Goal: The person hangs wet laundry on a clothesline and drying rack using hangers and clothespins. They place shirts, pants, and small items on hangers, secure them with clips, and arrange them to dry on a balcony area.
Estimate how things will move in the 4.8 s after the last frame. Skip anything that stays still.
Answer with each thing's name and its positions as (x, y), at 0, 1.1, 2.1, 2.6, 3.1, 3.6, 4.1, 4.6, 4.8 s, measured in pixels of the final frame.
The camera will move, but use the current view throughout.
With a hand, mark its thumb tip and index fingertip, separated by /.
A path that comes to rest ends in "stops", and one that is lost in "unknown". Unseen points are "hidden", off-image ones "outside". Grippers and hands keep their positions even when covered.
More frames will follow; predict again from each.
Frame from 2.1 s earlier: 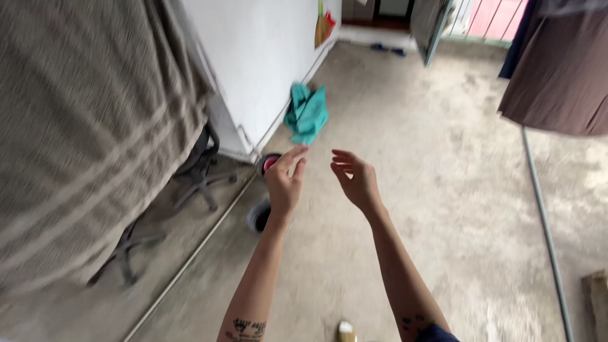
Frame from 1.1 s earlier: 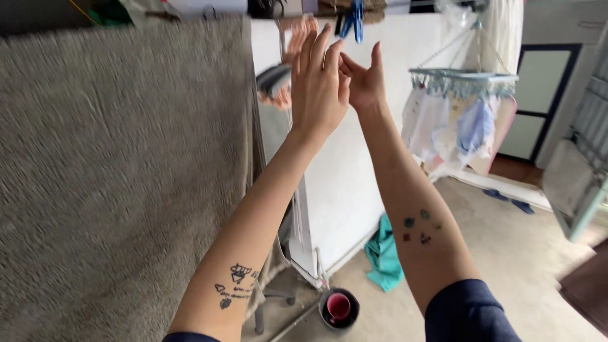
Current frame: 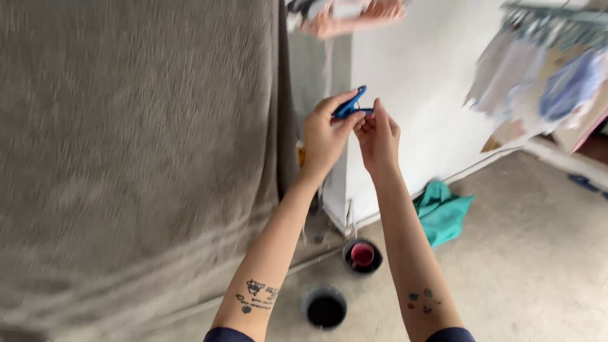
blue clothespin: (351, 105) outside outside outside outside outside outside hidden hidden
right hand: (379, 102)/(368, 116) outside unknown

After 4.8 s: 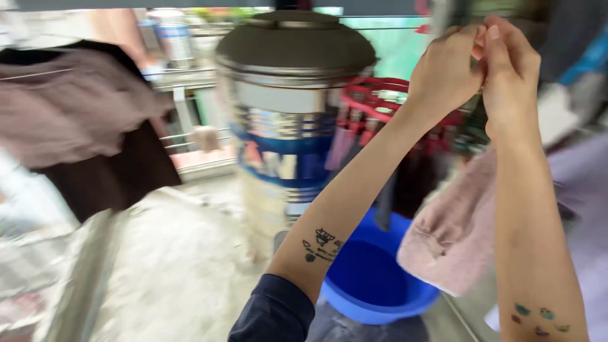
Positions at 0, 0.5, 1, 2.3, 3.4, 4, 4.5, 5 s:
left hand: (486, 48)/(488, 52) (129, 88)/(88, 49) unknown
right hand: (493, 29)/(483, 19) (159, 80)/(151, 84) unknown

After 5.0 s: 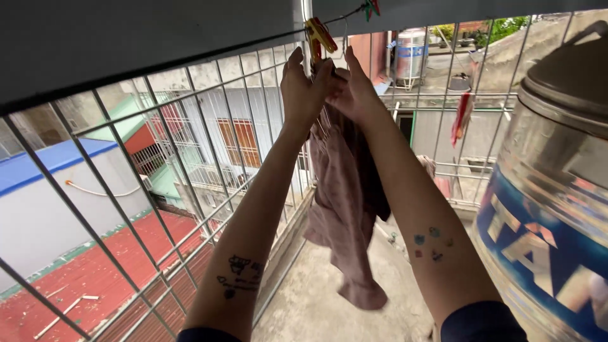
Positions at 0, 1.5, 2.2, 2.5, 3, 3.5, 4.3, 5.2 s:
pink patterned ruffled garment on a wire hanger: (342, 209) (357, 210) (376, 213) (391, 209) (362, 201) (380, 192) (314, 165) (343, 170)
yellow clothespin: (320, 36) (320, 57) (355, 46) (355, 50) (301, 50) (312, 64) (304, 73) (314, 75)
large red clothespin: hidden hidden (383, 51) (379, 46) (368, 20) (357, 23) (341, 27) (318, 33)
left hand: (329, 61)/(297, 49) (336, 57)/(326, 46) (369, 65)/(354, 62) (359, 65)/(354, 50) (318, 47)/(315, 43) (330, 62)/(338, 59) (324, 68)/(323, 72) (325, 73)/(322, 77)
right hand: (348, 49)/(333, 69) (337, 53)/(331, 50) (408, 38)/(390, 61) (405, 31)/(382, 57) (375, 3)/(390, 23) unknown

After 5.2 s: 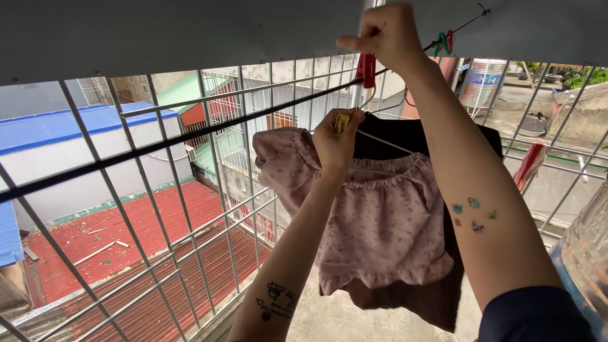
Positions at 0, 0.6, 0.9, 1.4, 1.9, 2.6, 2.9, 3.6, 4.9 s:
pink patterned ruffled garment on a wire hanger: (366, 209) (314, 184) (305, 204) stops
yellow clothespin: (341, 123) (350, 121) (397, 172) outside outside hidden hidden hidden hidden
large red clothespin: (366, 66) (372, 45) hidden hidden hidden hidden hidden hidden hidden
left hand: (362, 113)/(358, 115) (367, 110)/(363, 103) (387, 147)/(393, 154) (495, 327)/(511, 324) outside unknown
right hand: (337, 41)/(370, 46) (386, 32)/(370, 37) (421, 151)/(414, 127) outside outside unknown

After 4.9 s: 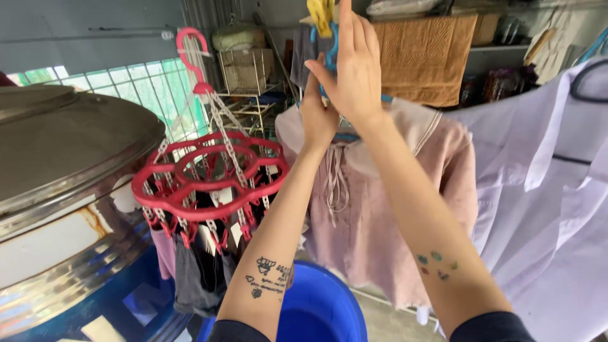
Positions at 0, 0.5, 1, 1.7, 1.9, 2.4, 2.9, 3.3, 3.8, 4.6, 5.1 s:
pink collared blouse on a blue hanger: (385, 199) (378, 232) (378, 232) hidden hidden hidden hidden hidden hidden hidden hidden
left hand: (332, 86)/(318, 57) (264, 268)/(257, 252) outside outside outside unknown
right hand: (306, 63)/(344, 2) (274, 267)/(274, 239) outside outside outside outside outside outside outside unknown

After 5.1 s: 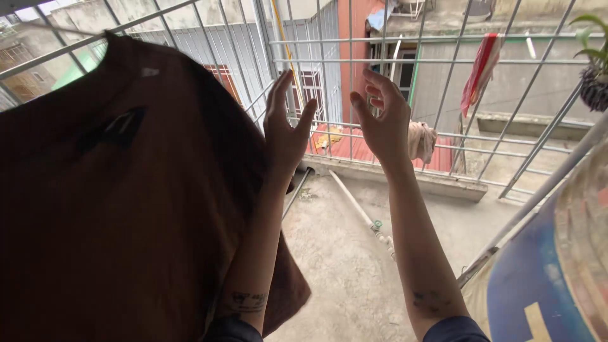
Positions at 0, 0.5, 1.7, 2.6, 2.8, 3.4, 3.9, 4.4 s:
green clothespin: hidden hidden outside outside outside (381, 13) (454, 125) (427, 177)
small red clothespin: hidden hidden outside outside outside outside (440, 108) (411, 159)
left hand: (314, 101)/(291, 70) outside outside outside outside outside (421, 106)/(402, 72) (414, 164)/(394, 122)
right hand: (351, 95)/(365, 71) (336, 44)/(342, 17) outside outside outside outside (424, 107)/(463, 90) (400, 158)/(427, 140)

